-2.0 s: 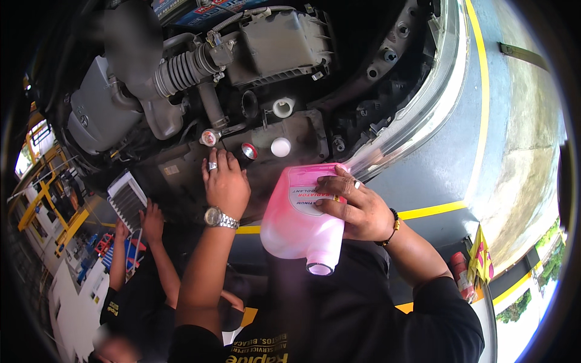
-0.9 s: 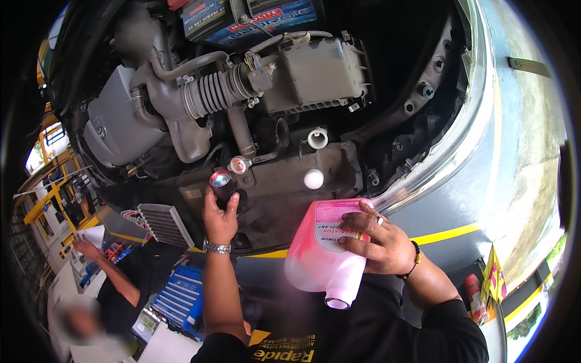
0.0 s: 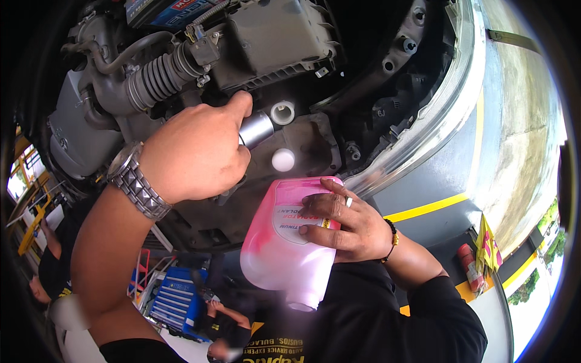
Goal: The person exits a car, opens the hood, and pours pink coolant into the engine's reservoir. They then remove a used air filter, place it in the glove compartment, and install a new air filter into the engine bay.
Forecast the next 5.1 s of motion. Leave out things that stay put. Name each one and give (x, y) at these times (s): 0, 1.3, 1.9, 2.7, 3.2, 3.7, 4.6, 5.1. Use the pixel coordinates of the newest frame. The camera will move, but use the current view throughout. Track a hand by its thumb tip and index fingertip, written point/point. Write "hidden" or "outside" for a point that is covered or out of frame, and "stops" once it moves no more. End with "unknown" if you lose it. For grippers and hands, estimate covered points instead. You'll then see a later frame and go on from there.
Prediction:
pink coolant bottle: (289, 240) (291, 235) (289, 230) (293, 235) (292, 229) (291, 229) (295, 220) (301, 213)
black headlamp flashlight: (252, 132) (267, 137) (271, 133) (271, 136) (272, 130) (264, 136) (185, 203) (194, 190)
left hand: (238, 149)/(238, 115) (305, 135)/(264, 118) (299, 118)/(267, 118) (312, 120)/(269, 121) (290, 104)/(253, 107) (283, 168)/(261, 96) (171, 223)/(178, 203) (178, 213)/(181, 197)
right hand: (316, 248)/(302, 234) (316, 250)/(295, 243) (319, 250)/(296, 246) (318, 250)/(298, 244) (319, 247)/(296, 242) (319, 246)/(296, 241) (328, 231)/(312, 199) (318, 230)/(323, 182)

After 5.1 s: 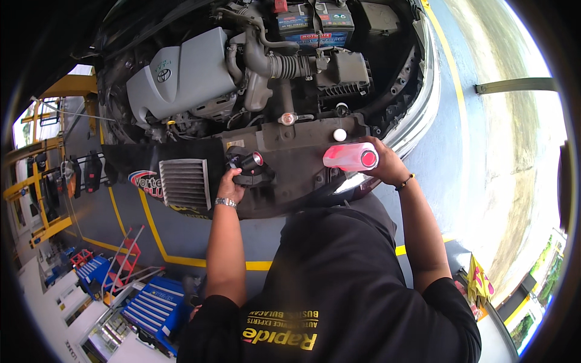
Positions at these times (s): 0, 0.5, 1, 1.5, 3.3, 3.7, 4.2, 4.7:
pink coolant bottle: (350, 157) (348, 157) (349, 158) (363, 162) (318, 161) (273, 228) (218, 324) (143, 308)
white bottle cap: (340, 135) (340, 135) (341, 134) (360, 153) hidden hidden hidden hidden
left hand: (237, 169)/(240, 162) (234, 165)/(227, 160) (324, 141)/(333, 134) (365, 166)/(360, 140) (389, 155)/(370, 151) (330, 277)/(307, 284) (202, 332)/(193, 329) (103, 307)/(109, 299)
right hand: (359, 169)/(363, 138) (359, 171)/(362, 138) (362, 170)/(362, 141) (359, 173)/(359, 144) (346, 166)/(336, 147) (311, 210)/(293, 195) (231, 321)/(212, 317) (142, 310)/(133, 302)

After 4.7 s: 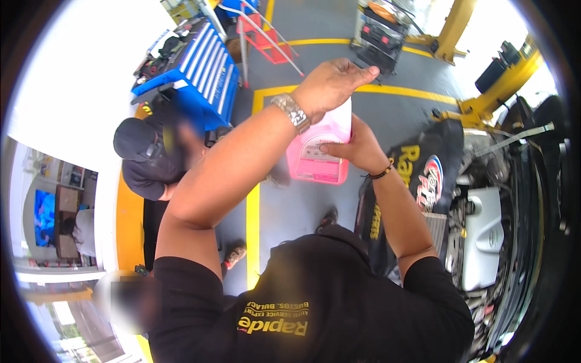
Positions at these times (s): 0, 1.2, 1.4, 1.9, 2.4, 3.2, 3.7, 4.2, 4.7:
pink coolant bottle: (320, 147) (244, 34) (208, 42) (151, 67) (148, 72) hidden hidden hidden hidden
white bottle cap: hidden (234, 32) (196, 45) (142, 72) (137, 79) hidden hidden hidden hidden
left hand: (376, 74)/(359, 80) (223, 36)/(225, 34) (190, 49)/(191, 48) (137, 75)/(137, 74) (131, 79)/(135, 76) (293, 36)/(301, 31) (359, 74)/(356, 82) (421, 92)/(420, 114) (437, 94)/(436, 100)
right hand: (323, 147)/(325, 120) (253, 42)/(248, 33) (286, 73)/(285, 72) (331, 94)/(337, 95) (314, 82)/(320, 82) (303, 29)/(287, 31) (382, 53)/(372, 53) (410, 109)/(422, 116) (404, 225)/(400, 228)

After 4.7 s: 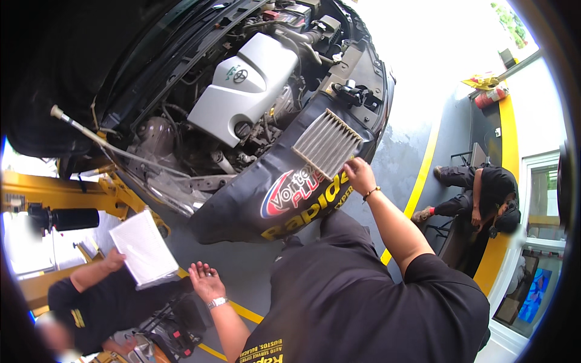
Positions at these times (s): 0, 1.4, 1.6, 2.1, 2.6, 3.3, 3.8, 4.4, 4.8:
black headlamp flashlight: (351, 93) (340, 142) (310, 168) (303, 255) (319, 235) (323, 265) (354, 322) (364, 314) (374, 332)
dirty gray pleated filter: (329, 143) (329, 143) (329, 143) (324, 148) (334, 128) (331, 151) (278, 303) outside outside
white filter in plastic wrap: (143, 248) (143, 248) (143, 248) (143, 248) (143, 248) (273, 242) (314, 337) (364, 353) (377, 358)
left hand: (188, 269)/(193, 262) (334, 191)/(298, 188) (317, 190)/(289, 186) (267, 272)/(285, 250) (297, 223)/(301, 214) (300, 258)/(306, 253) (338, 324)/(339, 319) (365, 328)/(365, 319) (376, 336)/(373, 334)
right hand: (344, 166)/(346, 166) (358, 168)/(348, 145) (352, 189)/(331, 169) (340, 125)/(342, 124) (352, 112)/(352, 112) (343, 135)/(339, 137) (280, 274)/(276, 271) outside outside

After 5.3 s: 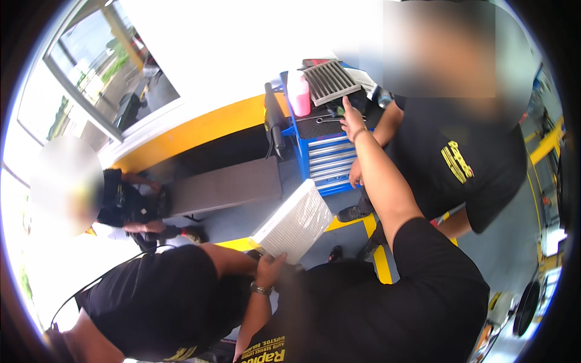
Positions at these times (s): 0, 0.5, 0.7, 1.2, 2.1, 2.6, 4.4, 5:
black headlamp flashlight: (279, 251) (288, 213) (273, 175) (290, 72) hidden hidden hidden hidden
white filter in plastic wrap: (293, 223) (355, 155) (367, 163) (342, 161) (374, 251) (387, 349) hidden hidden
left hand: (284, 256)/(285, 253) (266, 195)/(293, 195) (256, 165)/(269, 164) (286, 65)/(286, 65) (275, 69)/(275, 75) (359, 291)/(393, 277) unknown
right hand: (342, 100)/(341, 109) (378, 188)/(378, 181) (388, 201)/(391, 193) (353, 204)/(366, 206) (363, 292)/(369, 289) (358, 331)/(370, 333) unknown

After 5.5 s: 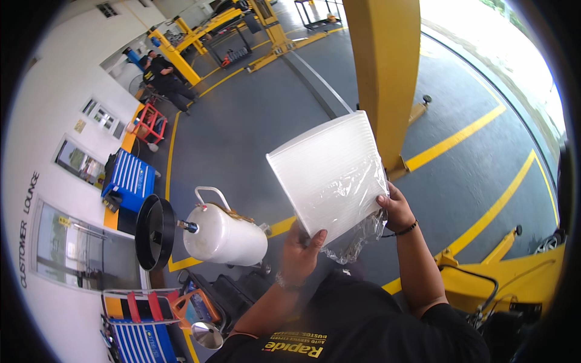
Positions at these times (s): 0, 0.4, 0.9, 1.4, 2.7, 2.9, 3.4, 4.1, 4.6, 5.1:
white filter in plastic wrap: (330, 177) (422, 104) (511, 150) (534, 167) hidden hidden hidden outside hidden hidden
left hand: (321, 231)/(313, 216) (408, 135)/(406, 127) (496, 146)/(495, 142) (525, 151)/(524, 153) unknown
right hand: (377, 201)/(367, 181) (453, 147)/(447, 136) (532, 217)/(530, 217) (547, 233)/(545, 234) unknown

